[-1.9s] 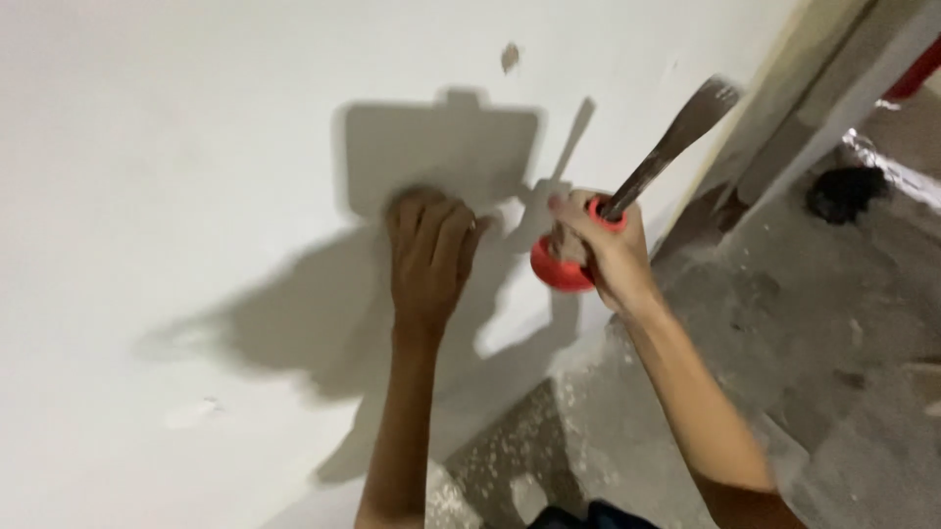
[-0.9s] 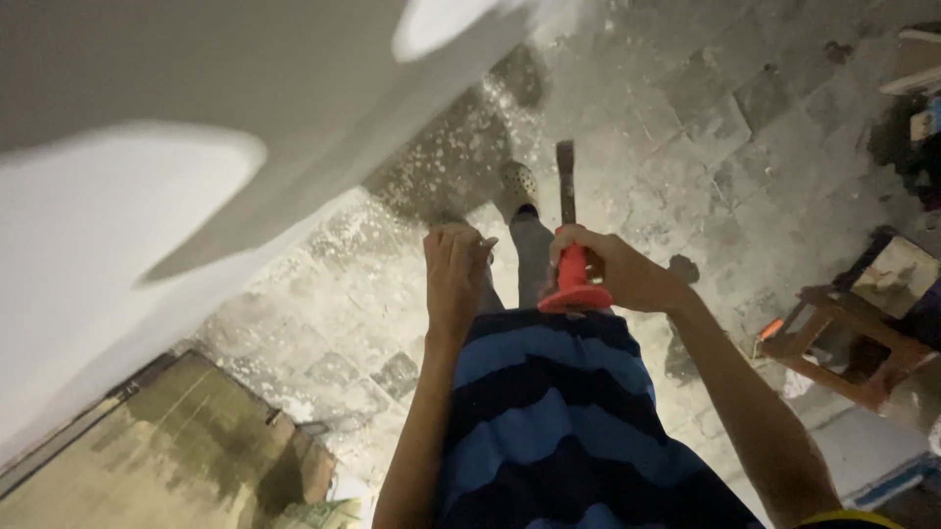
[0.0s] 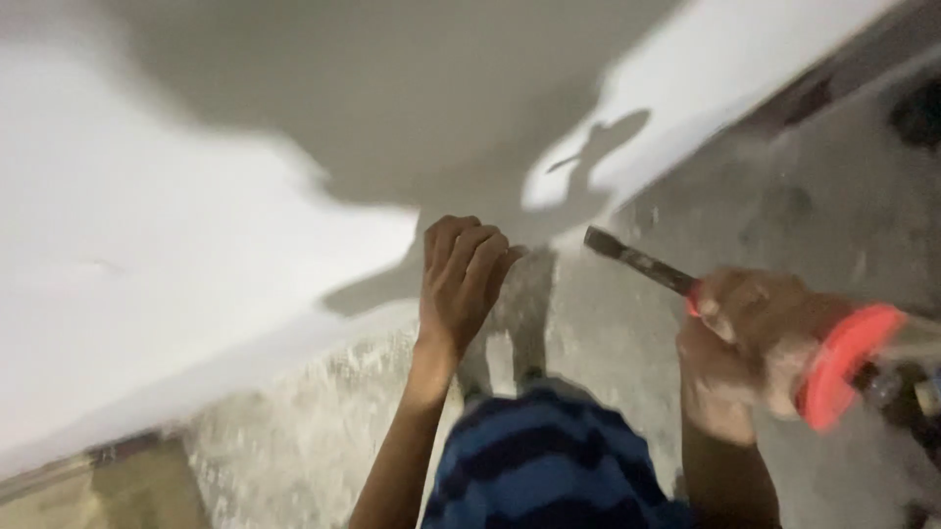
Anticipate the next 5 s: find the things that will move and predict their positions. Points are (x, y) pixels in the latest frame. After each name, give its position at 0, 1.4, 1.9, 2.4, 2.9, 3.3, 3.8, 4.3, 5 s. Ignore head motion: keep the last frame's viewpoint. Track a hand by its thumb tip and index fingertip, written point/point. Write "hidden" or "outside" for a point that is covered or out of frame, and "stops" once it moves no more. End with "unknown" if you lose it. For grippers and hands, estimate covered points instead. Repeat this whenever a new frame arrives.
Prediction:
steel chisel with red hand guard: (765, 335) (785, 303) (783, 276) (746, 285) (786, 333) (760, 280) (720, 248) (752, 306) (746, 287)
left hand: (524, 252)/(504, 247) (536, 155)/(504, 163) (543, 172)/(507, 170) (546, 168)/(523, 168) (531, 168)/(516, 176) (538, 169)/(524, 173) (549, 180)/(525, 188) (542, 185)/(533, 189) (556, 199)/(539, 205)
right hand: (821, 368)/(800, 370) (817, 311)/(779, 317) (804, 271)/(774, 292) (775, 259)/(753, 282) (784, 286)/(766, 311) (780, 311)/(764, 335) (775, 295)/(747, 270) (758, 298)/(739, 287) (714, 216)/(720, 245)

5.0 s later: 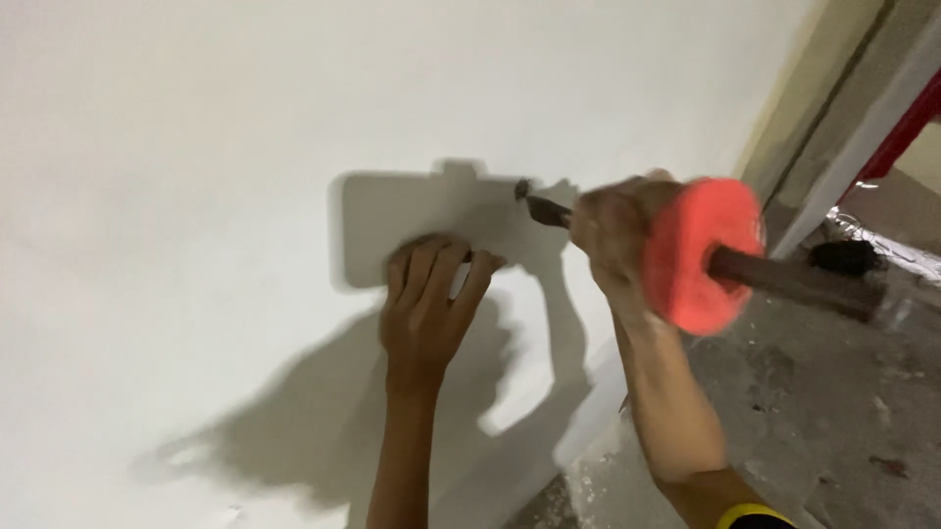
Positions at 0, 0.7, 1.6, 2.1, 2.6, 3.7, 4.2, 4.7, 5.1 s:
steel chisel with red hand guard: (662, 250) (639, 231) (643, 209) (621, 191) (629, 184) (618, 195) (664, 320) outside outside
left hand: (497, 256)/(482, 255) (502, 254)/(487, 255) (496, 256)/(482, 256) (502, 257)/(479, 263) (511, 255)/(483, 264) (492, 260)/(484, 260) (493, 334)/(471, 336) (621, 523)/(605, 512) outside
right hand: (602, 205)/(624, 231) (583, 191)/(611, 228) (612, 181)/(632, 220) (573, 153)/(597, 190) (597, 162)/(607, 197) (578, 156)/(587, 190) (612, 291)/(633, 317) outside outside

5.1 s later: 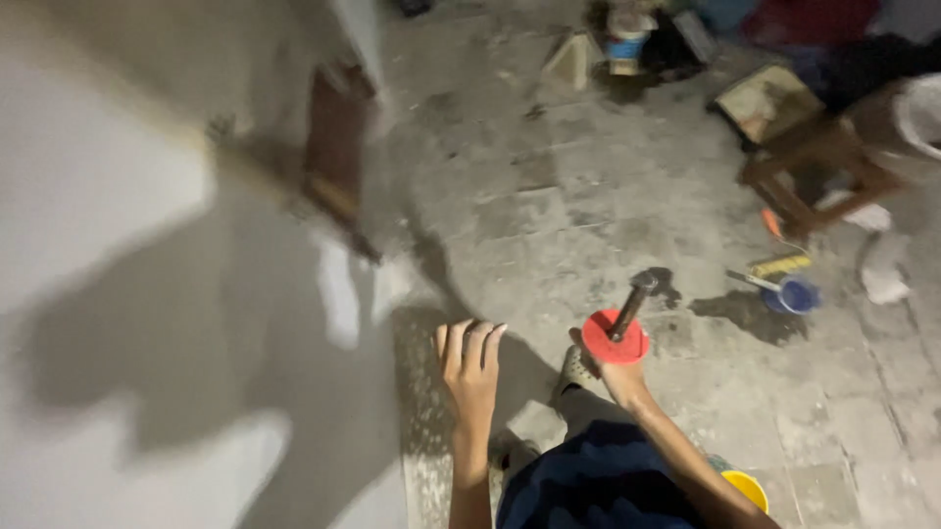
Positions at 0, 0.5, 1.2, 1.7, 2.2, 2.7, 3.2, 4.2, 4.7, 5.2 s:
steel chisel with red hand guard: (613, 339) (633, 256) (638, 71) outside outside outside outside outside (565, 50) (549, 259)
small metal nail: hidden (545, 194) outside outside hidden hidden hidden hidden hidden hidden
left hand: (502, 324)/(493, 326) (545, 195)/(541, 190) outside outside outside outside outside outside (604, 68)/(581, 84) (610, 272)/(609, 303)
right hand: (579, 328)/(598, 347) (601, 241)/(614, 258) (618, 63)/(620, 74) outside outside outside outside outside (580, 50)/(568, 73) (566, 253)/(547, 264)

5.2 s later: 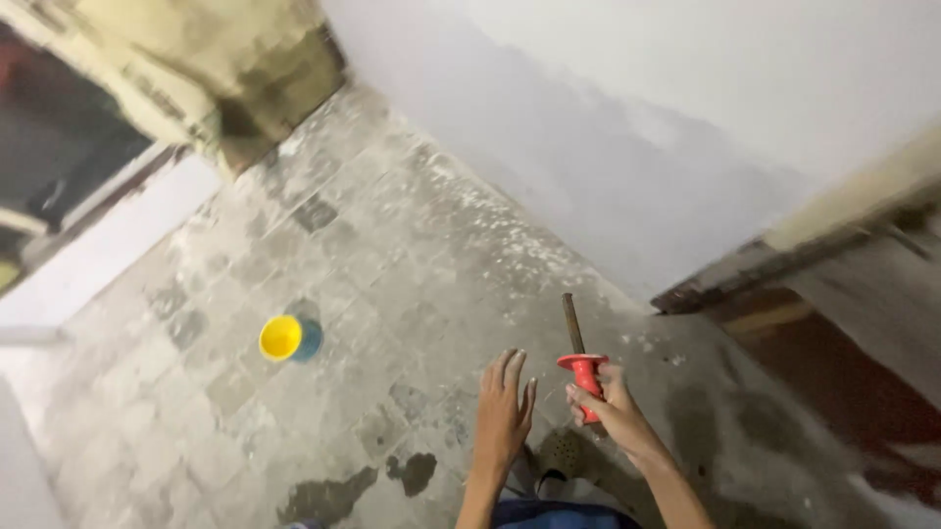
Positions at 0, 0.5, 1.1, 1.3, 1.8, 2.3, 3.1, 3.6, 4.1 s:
steel chisel with red hand guard: (584, 376) (495, 216) (413, 101) (394, 53) outside outside outside outside outside
left hand: (531, 384)/(520, 354) (449, 207)/(437, 187) (352, 77)/(351, 74) (331, 36)/(333, 33) outside outside outside outside outside
right hand: (573, 387)/(581, 373) (492, 216)/(481, 226) (400, 104)/(407, 111) (382, 57)/(397, 51) outside outside outside outside outside

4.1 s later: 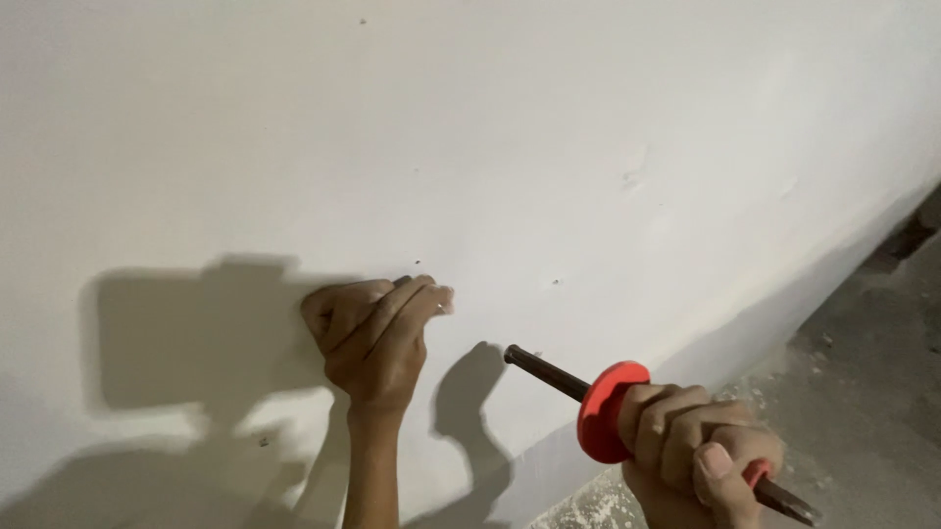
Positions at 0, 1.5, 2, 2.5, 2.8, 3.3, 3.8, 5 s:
steel chisel with red hand guard: (659, 432) (694, 330) (608, 367) (573, 474) (598, 467) (604, 359) (609, 314) (609, 308)
small metal nail: (441, 307) (441, 304) (428, 314) (484, 483) (501, 506) (449, 405) (388, 302) (409, 318)
left hand: (444, 278)/(445, 292) (449, 284)/(432, 287) (429, 300)/(419, 304) (484, 478)/(482, 472) (497, 507)/(496, 501) (454, 398)/(447, 393) (389, 288)/(386, 292) (408, 295)/(400, 306)
right hand: (704, 443)/(722, 486) (705, 323)/(707, 366) (620, 366)/(634, 371) (563, 490)/(564, 456) (590, 468)/(595, 450) (606, 310)/(620, 336) (661, 309)/(661, 340) (617, 328)/(627, 317)

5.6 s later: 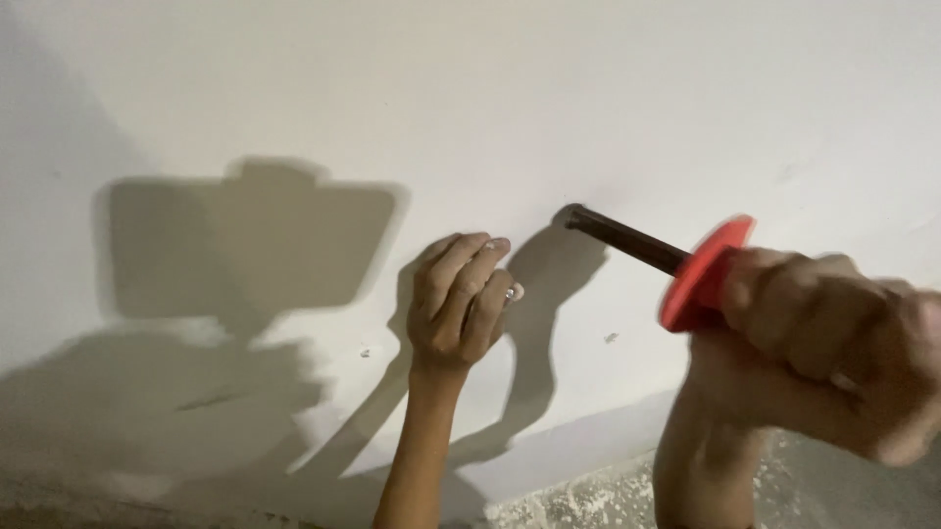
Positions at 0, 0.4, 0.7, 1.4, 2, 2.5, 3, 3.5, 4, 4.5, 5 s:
steel chisel with red hand guard: (753, 297) (787, 325) (775, 321) (786, 338) (769, 336) (773, 318) (761, 306) (808, 346) (796, 321) (788, 309) (804, 366)
small metal nail: (509, 292) (510, 288) (508, 288) (517, 292) (518, 293) (523, 304) (527, 299) (527, 301) (527, 292) (533, 289) (540, 298)
left hand: (518, 267)/(504, 273) (519, 265)/(505, 269) (517, 262)/(503, 268) (528, 268)/(514, 269) (529, 267)/(516, 267) (534, 276)/(521, 279) (536, 279)/(523, 282) (536, 274)/(525, 279) (538, 265)/(527, 272) (545, 271)/(530, 275) (547, 270)/(533, 274)
right hand: (837, 384)/(821, 385) (853, 358)/(828, 375) (855, 345)/(827, 376) (865, 334)/(827, 373) (833, 313)/(812, 356) (865, 331)/(834, 375) (844, 319)/(815, 365) (870, 339)/(837, 382) (844, 353)/(814, 393) (847, 327)/(817, 375) (830, 314)/(790, 346)

